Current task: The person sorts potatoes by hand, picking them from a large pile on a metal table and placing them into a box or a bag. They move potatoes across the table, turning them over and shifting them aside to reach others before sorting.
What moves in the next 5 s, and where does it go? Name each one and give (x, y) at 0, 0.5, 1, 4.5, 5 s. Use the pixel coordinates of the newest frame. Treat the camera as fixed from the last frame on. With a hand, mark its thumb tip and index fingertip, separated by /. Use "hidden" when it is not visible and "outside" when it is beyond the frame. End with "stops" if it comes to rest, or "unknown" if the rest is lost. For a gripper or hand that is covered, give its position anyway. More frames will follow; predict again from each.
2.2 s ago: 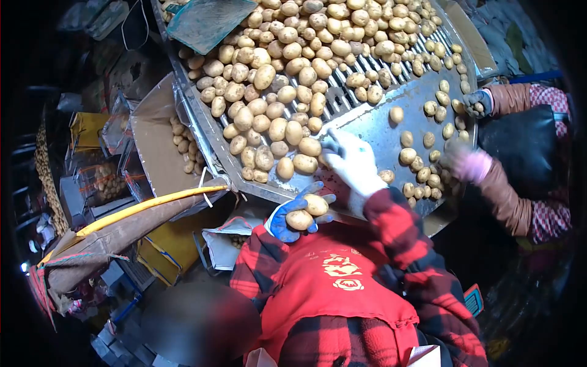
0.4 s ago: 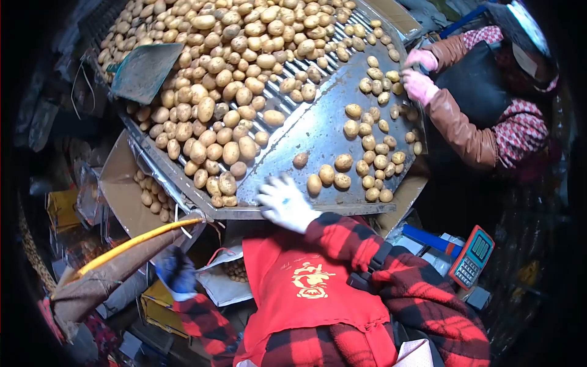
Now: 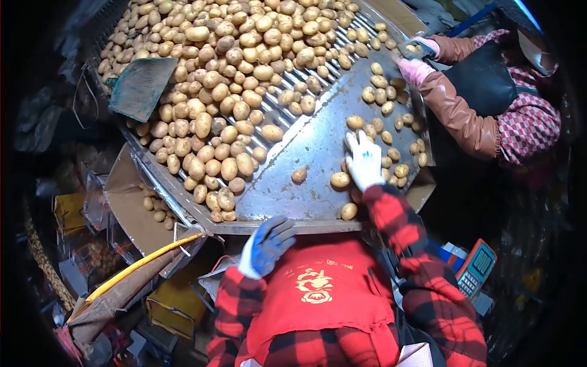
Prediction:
small reddish-brown potato: (299, 174) (299, 174) (325, 119) hidden hidden
round yellow potato: hidden (279, 227) (296, 210) hidden hidden
left hand: (264, 227)/(280, 219) (272, 211)/(286, 216) (298, 204)/(309, 201) (218, 274)/(227, 262) (118, 232)/(110, 225)
right hand: (349, 157)/(350, 140) (239, 187)/(223, 172) (317, 160)/(313, 136) (245, 295)/(226, 273) (306, 271)/(301, 253)

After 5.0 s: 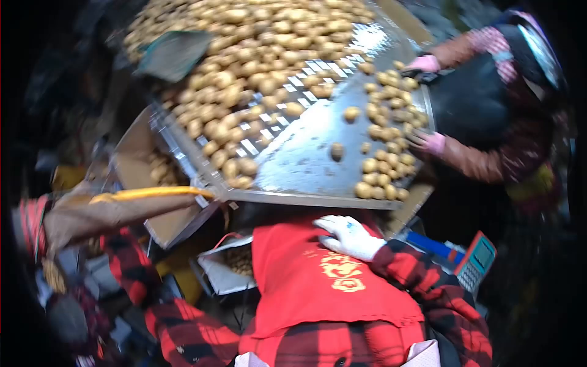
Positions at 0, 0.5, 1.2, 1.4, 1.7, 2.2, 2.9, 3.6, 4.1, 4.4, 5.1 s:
round speckled potato: hidden hidden hidden hidden hidden hidden hidden hidden (342, 122) (328, 148) (297, 139)
dirty brown potato: hidden hidden hidden hidden hidden hidden hidden hidden hidden (317, 49) (300, 119)
left hand: (124, 191)/(116, 184) (188, 233)/(194, 223) (196, 223)/(204, 211) (157, 213)/(166, 205) (242, 204)/(238, 194) (299, 25)/(286, 14) (322, 96)/(327, 71) (286, 162)/(285, 143) (326, 122)/(334, 124) (322, 128)/(334, 131) (292, 116)/(302, 112)
right hand: (321, 239)/(317, 221) (374, 201)/(376, 182) (326, 189)/(321, 171) (310, 162)/(301, 148) (369, 150)/(363, 138) (330, 33)/(338, 20) (331, 97)/(343, 77) (341, 155)/(339, 135) (354, 118)/(350, 98) (326, 53)/(322, 39) (315, 48)/(311, 42)

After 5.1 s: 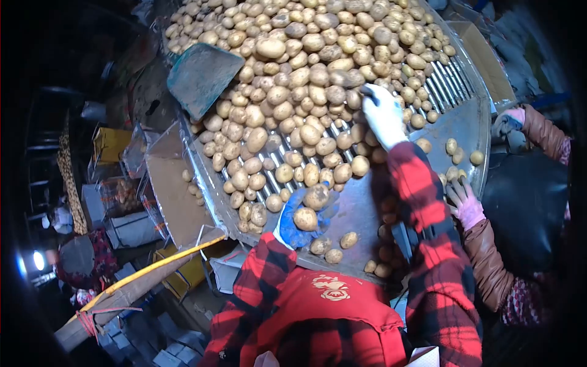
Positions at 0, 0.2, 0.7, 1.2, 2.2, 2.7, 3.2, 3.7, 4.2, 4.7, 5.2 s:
round speckled potato: (305, 218) (303, 217) (289, 230) (297, 240) (231, 289) hidden hidden hidden hidden hidden hidden
dirty brown potato: (316, 195) (312, 194) (298, 207) (276, 231) (238, 270) hidden hidden hidden hidden hidden hidden
large oval potato: hidden hidden (343, 177) (301, 227) (275, 294) hidden hidden hidden hidden hidden hidden
mud-spotted potato: (320, 246) (320, 246) (320, 246) (320, 246) (320, 246) (320, 246) (317, 234) (289, 255) (281, 234) (177, 246) hidden
round yellow potato: hidden hidden hidden hidden (349, 232) (349, 232) (349, 232) (313, 238) (314, 224) (191, 241) hidden
left hand: (307, 192)/(324, 184) (297, 189)/(321, 186) (281, 202)/(304, 199) (292, 212)/(304, 210) (237, 271)/(246, 264) (170, 235)/(171, 226) (267, 273)/(280, 262) (296, 240)/(311, 223) (272, 208)/(301, 202) (196, 246)/(193, 236) (214, 250)/(236, 246)
right hand: (362, 101)/(360, 89) (353, 123)/(356, 96) (357, 178)/(345, 156) (313, 238)/(304, 211) (260, 280)/(254, 274) (252, 296)/(247, 280) (306, 245)/(315, 228) (327, 220)/(332, 197) (314, 158)/(329, 139) (184, 231)/(189, 219) (234, 188)/(228, 183)

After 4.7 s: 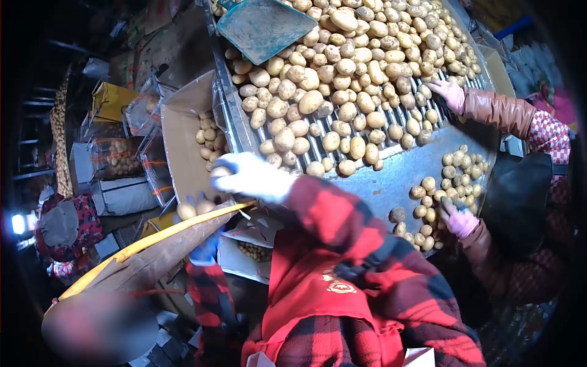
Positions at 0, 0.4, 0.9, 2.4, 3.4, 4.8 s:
left hand: (211, 213)/(208, 201) (244, 217)/(272, 213) (287, 171)/(294, 152) (159, 199)/(154, 186) (287, 215)/(303, 202) (170, 179)/(168, 170)
right hand: (221, 184)/(224, 173) (281, 146)/(273, 140) (291, 144)/(286, 128) (325, 262)/(326, 243) (330, 190)/(329, 175) (288, 205)/(286, 185)

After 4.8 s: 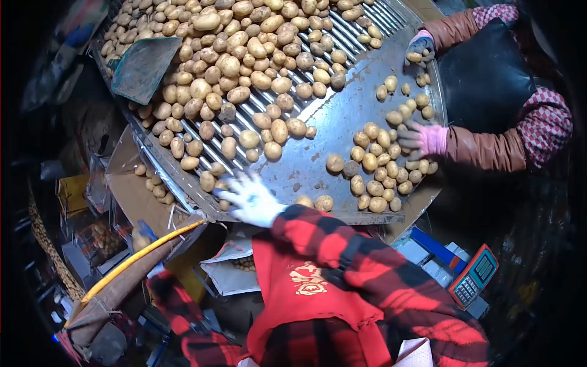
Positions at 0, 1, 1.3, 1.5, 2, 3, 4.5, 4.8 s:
left hand: (136, 235)/(133, 228) (246, 222)/(243, 209) (295, 131)/(276, 107) (361, 154)/(361, 133) (335, 200)/(343, 186) (290, 211)/(297, 199) (221, 173)/(233, 174) (231, 170)/(239, 175)
right hand: (232, 210)/(221, 193) (328, 130)/(324, 108) (365, 204)/(368, 180) (387, 195)/(393, 173) (346, 99)/(340, 79) (333, 102)/(328, 90) (224, 138)/(217, 132) (241, 149)/(234, 136)

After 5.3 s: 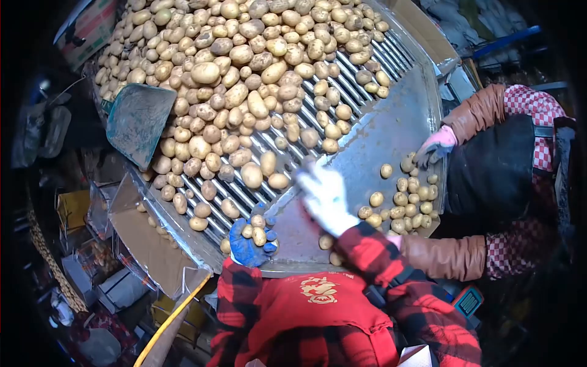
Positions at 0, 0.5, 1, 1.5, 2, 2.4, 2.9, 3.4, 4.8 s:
handful of small potatoes: (255, 230) (274, 223) (272, 235) (239, 318) hidden hidden hidden hidden hidden
handful of tiny potatoes: hidden hidden hidden hidden hidden hidden (287, 217) (287, 231) (252, 198)
left hand: (240, 220)/(258, 204) (260, 209)/(281, 198) (254, 236)/(264, 229) (224, 313)/(229, 306) (236, 308)/(241, 312) (254, 260)/(270, 256) (282, 203)/(296, 198) (292, 226)/(299, 208) (236, 185)/(250, 174)
right hand: (306, 189)/(299, 174) (333, 124)/(323, 113) (337, 120)/(329, 111) (260, 261)/(257, 264) (232, 283)/(224, 277) (308, 233)/(301, 219) (302, 174)/(294, 159) (289, 135)/(289, 131) (270, 177)/(263, 156)

